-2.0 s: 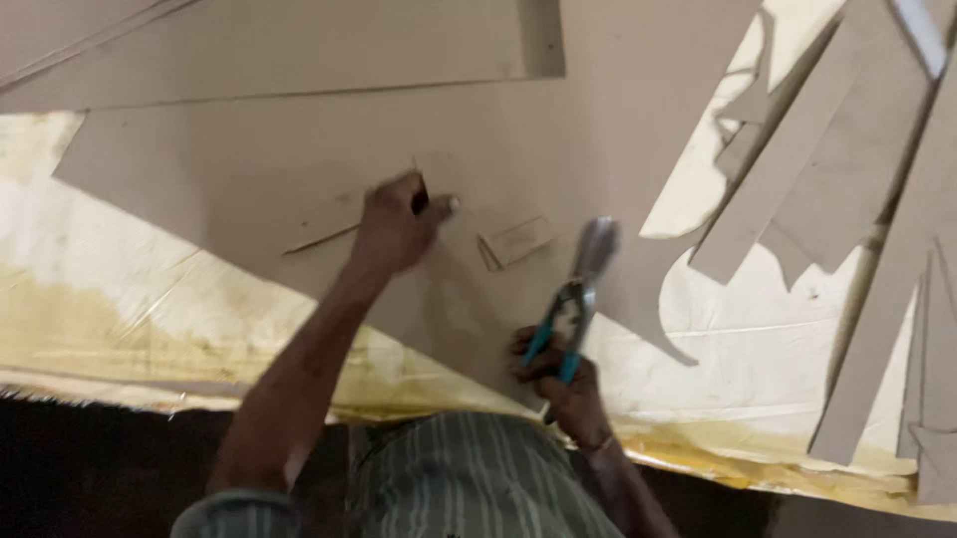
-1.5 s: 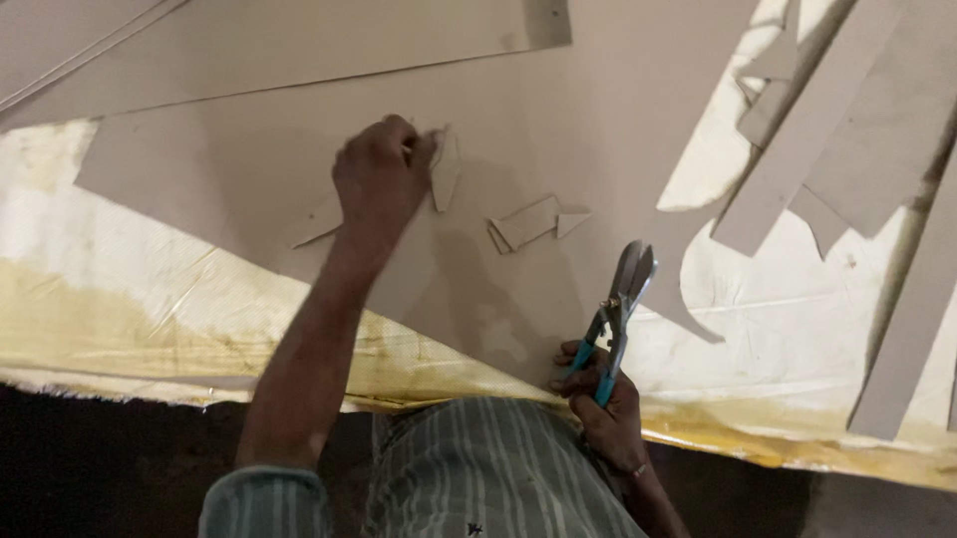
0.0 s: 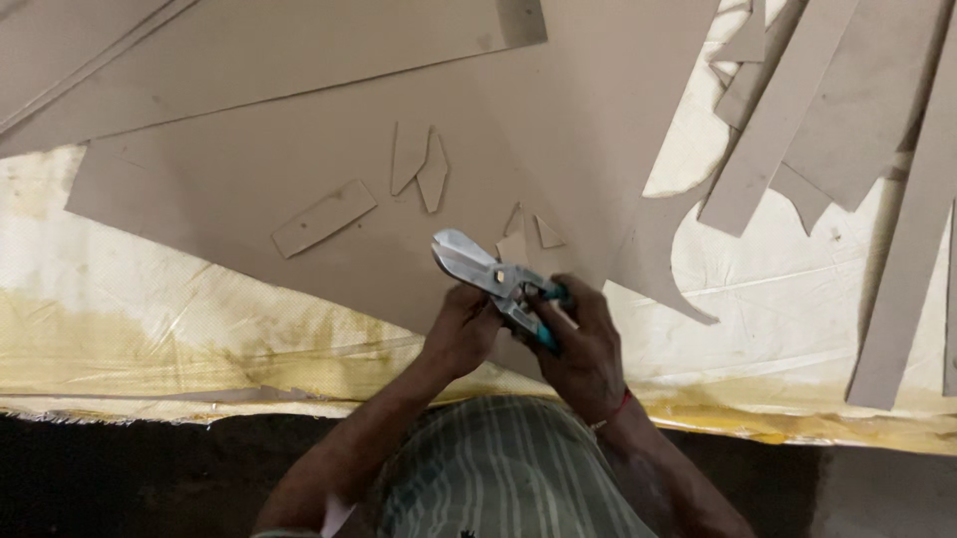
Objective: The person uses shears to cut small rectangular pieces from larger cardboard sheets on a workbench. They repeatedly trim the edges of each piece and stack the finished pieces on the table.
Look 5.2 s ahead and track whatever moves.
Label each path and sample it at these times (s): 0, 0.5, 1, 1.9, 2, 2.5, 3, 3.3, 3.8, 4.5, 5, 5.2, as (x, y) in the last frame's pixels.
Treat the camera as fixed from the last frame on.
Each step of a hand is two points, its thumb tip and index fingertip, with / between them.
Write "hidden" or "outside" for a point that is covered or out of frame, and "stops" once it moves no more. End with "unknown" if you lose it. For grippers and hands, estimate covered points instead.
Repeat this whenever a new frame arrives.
teal-handled metal shears: (505, 282) (550, 261) (521, 278) (525, 291) (525, 290) (530, 289) (529, 291) (523, 257) (623, 266) (596, 268) (730, 305) (776, 283)
small cardboard piece: (511, 251) (456, 206) (465, 180) (477, 199) (480, 200) (489, 207) (495, 221) (467, 229) (413, 148) (432, 188) (444, 214) (451, 228)
left hand: (515, 292)/(525, 297) (455, 208)/(459, 201) (468, 179)/(467, 192) (486, 212)/(485, 213) (489, 214)/(488, 216) (504, 221)/(504, 224) (507, 240)/(509, 233) (482, 213)/(461, 226) (421, 175)/(402, 115) (429, 183)/(415, 152) (407, 169)/(419, 145) (449, 207)/(460, 180)
right hand: (522, 335)/(535, 295) (541, 357)/(527, 312) (523, 374)/(506, 366) (515, 373)/(496, 309) (509, 357)/(498, 335) (510, 345)/(502, 340) (511, 344)/(505, 340) (514, 332)/(510, 325) (578, 333)/(565, 326) (567, 340)/(560, 332) (702, 370)/(708, 363) (749, 335)/(757, 344)

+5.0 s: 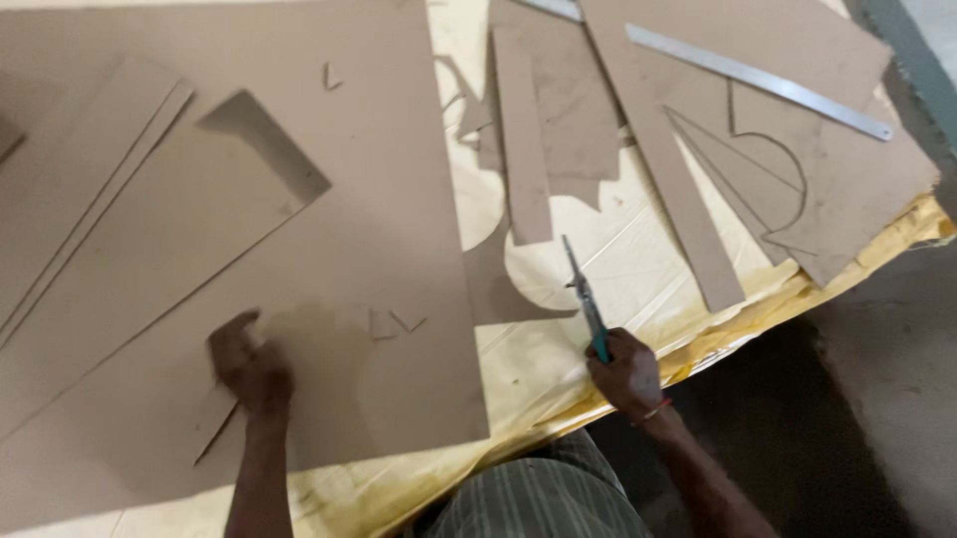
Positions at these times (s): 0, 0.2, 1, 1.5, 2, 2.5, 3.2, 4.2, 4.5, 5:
teal-handled metal shears: (585, 296) (612, 259) (602, 252) (602, 252) (602, 252) (602, 252) (602, 252) (602, 252) (602, 252) (614, 259)
long cardboard strip: (658, 142) (658, 142) (658, 142) (679, 153) (517, 174) (465, 228) (397, 248) (413, 202) (551, 196) (563, 184)
shorter cardboard strip: (522, 134) (522, 134) (522, 134) (522, 134) (522, 134) (522, 134) (522, 134) (603, 125) (690, 152) (678, 169)
left hand: (261, 337)/(259, 315) (302, 348)/(305, 322) (427, 351)/(411, 344) (296, 370)/(267, 361) (137, 414)/(102, 403) (2, 305)/outside (242, 369)/(238, 336) (362, 442)/(365, 423) (432, 406)/(423, 398) (445, 356)/(441, 355)
right hand: (592, 358)/(593, 350) (611, 310)/(623, 313) (687, 215)/(713, 168) (640, 213)/(654, 163) (530, 270)/(559, 218) (492, 319)/(501, 308) (419, 331)/(421, 320) (609, 184)/(602, 156) (674, 214)/(688, 186) (627, 315)/(645, 291)

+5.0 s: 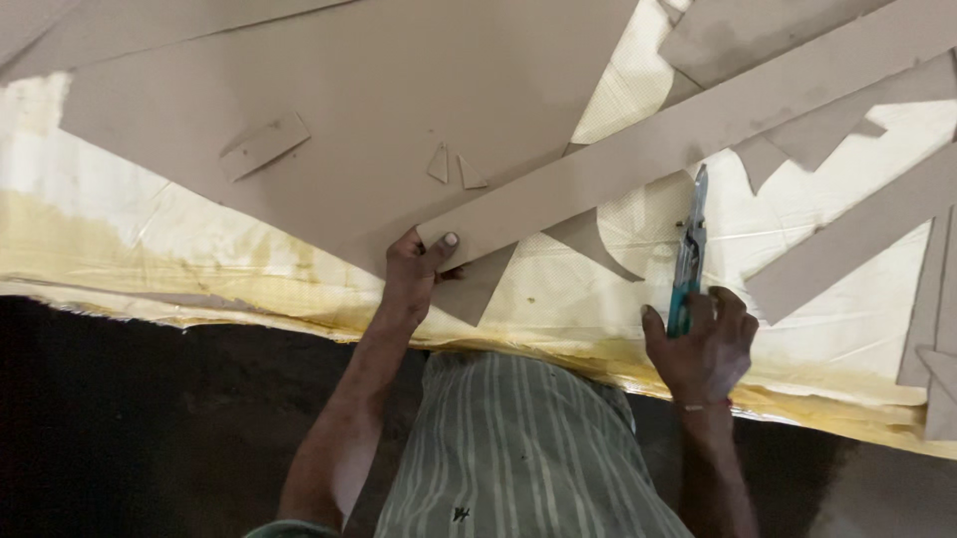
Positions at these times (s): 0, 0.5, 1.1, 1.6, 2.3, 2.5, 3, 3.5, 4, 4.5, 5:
teal-handled metal shears: (691, 254) (594, 303) (547, 262) (551, 249) (546, 244) (539, 245) (545, 246) (545, 248) (544, 240) (540, 235) (652, 226)
long cardboard strip: (695, 131) (654, 119) (625, 119) (642, 102) (636, 101) (629, 102) (631, 100) (626, 108) (633, 123) (647, 119) (765, 82)
left hand: (453, 234)/(454, 230) (439, 231)/(440, 220) (447, 227)/(445, 216) (490, 182)/(501, 181) (487, 176)/(495, 180) (483, 173)/(481, 172) (484, 179)/(479, 173) (485, 185)/(484, 179) (498, 194)/(494, 209) (493, 204)/(492, 211) (522, 187)/(537, 192)
right hand: (657, 315)/(696, 306) (618, 376)/(608, 359) (553, 328)/(555, 319) (555, 337)/(566, 324) (552, 307)/(554, 303) (536, 343)/(535, 327) (562, 349)/(551, 331) (564, 344)/(559, 338) (565, 339)/(554, 324) (557, 327)/(549, 321) (618, 304)/(609, 295)

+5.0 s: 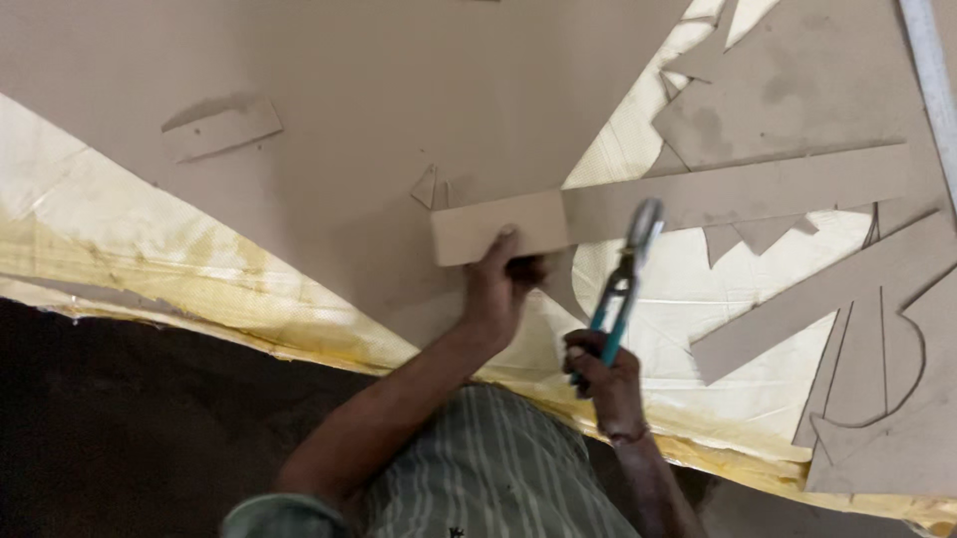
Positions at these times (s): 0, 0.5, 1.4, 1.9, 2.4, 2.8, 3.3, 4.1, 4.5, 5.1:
teal-handled metal shears: (621, 287) (630, 313) (605, 335) (597, 327) (596, 317) (587, 319) (582, 323) (548, 329) (560, 316) (663, 354)
long cardboard strip: (736, 191) (736, 191) (742, 197) (739, 201) (737, 223) (732, 231) (740, 248) (729, 229) (729, 229) (721, 250)
cardboard rectangle: (499, 227) (557, 209) (559, 216) (560, 227) (557, 233) (555, 229) (548, 258) (510, 248) (500, 197) (477, 187)
left hand: (509, 232)/(520, 237) (569, 205)/(594, 229) (553, 254)/(567, 207) (538, 260)/(562, 216) (536, 266)/(565, 224) (538, 265)/(568, 203) (545, 291)/(561, 232) (523, 286)/(513, 214) (506, 241)/(510, 157) (609, 296)/(634, 226)
right hand: (578, 354)/(569, 344) (592, 380)/(584, 369) (596, 430)/(579, 404) (595, 432)/(584, 409) (594, 422)/(583, 394) (587, 402)/(585, 397) (589, 424)/(580, 394) (566, 392)/(568, 389) (562, 407)/(559, 398) (590, 405)/(586, 391)

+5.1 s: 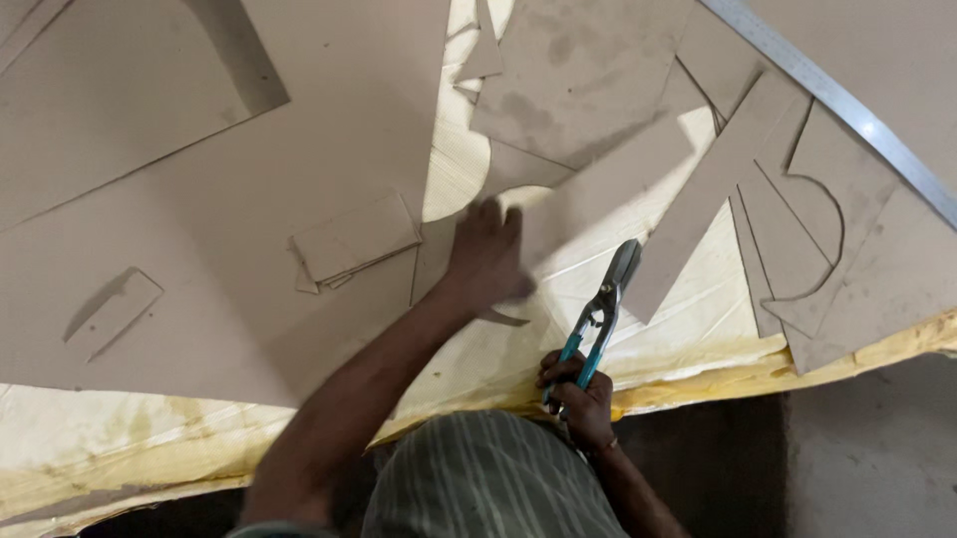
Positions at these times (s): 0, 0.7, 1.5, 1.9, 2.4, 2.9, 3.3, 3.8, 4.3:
teal-handled metal shears: (601, 311) (568, 298) (567, 302) (570, 305) (571, 302) (565, 299) (410, 295) (404, 287) (355, 328)
long cardboard strip: (591, 199) (285, 347) (240, 307) (233, 265) stops
left hand: (520, 285)/(509, 215) (352, 335)/(371, 333) (285, 338)/(253, 276) (282, 284)/(256, 224) (290, 280)/(263, 221) (289, 279)/(264, 217) (289, 277)/(266, 216) (289, 274)/(264, 218) (291, 274)/(254, 217)
right hand: (559, 389)/(550, 378) (554, 386)/(540, 375) (549, 385)/(536, 376) (549, 386)/(537, 378) (546, 385)/(538, 376) (539, 381)/(532, 372) (420, 384)/(412, 373) (415, 376)/(406, 368) (381, 426)/(369, 409)

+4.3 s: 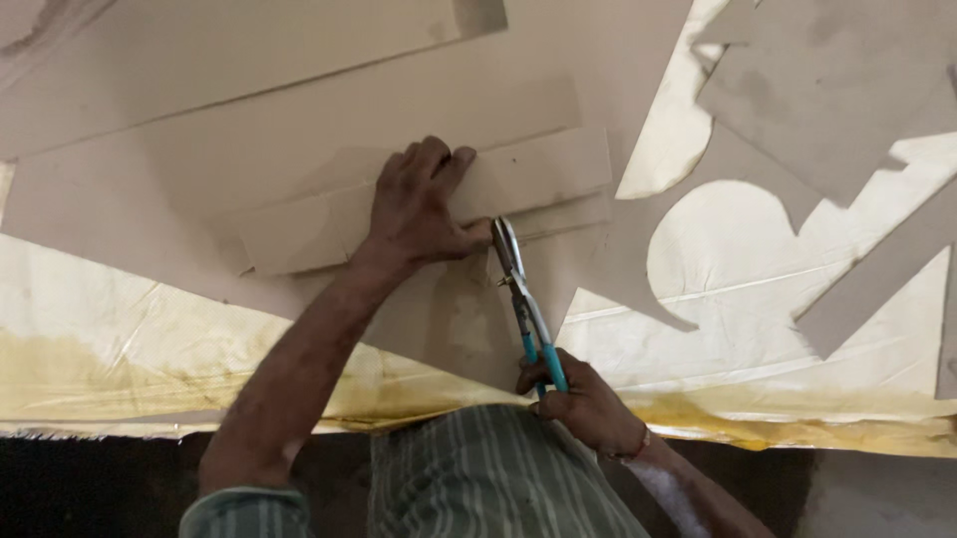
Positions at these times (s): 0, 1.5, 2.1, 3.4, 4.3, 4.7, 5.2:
teal-handled metal shears: (522, 299) (534, 309) (560, 268) (593, 321) (568, 288) (568, 290) (537, 320)
long cardboard strip: (426, 202) (434, 281) (412, 392) (507, 216) (512, 220) (511, 217) (502, 224)
left hand: (483, 229)/(466, 157) (482, 317)/(506, 196) (512, 385)/(508, 291) (505, 273)/(503, 177) (496, 266)/(502, 188) (497, 265)/(496, 193) (503, 265)/(493, 198)
right hand: (542, 409)/(525, 388) (543, 397)/(527, 380) (530, 337)/(529, 340) (569, 397)/(574, 399) (550, 364)/(562, 377) (556, 375)/(556, 375) (567, 418)/(538, 381)

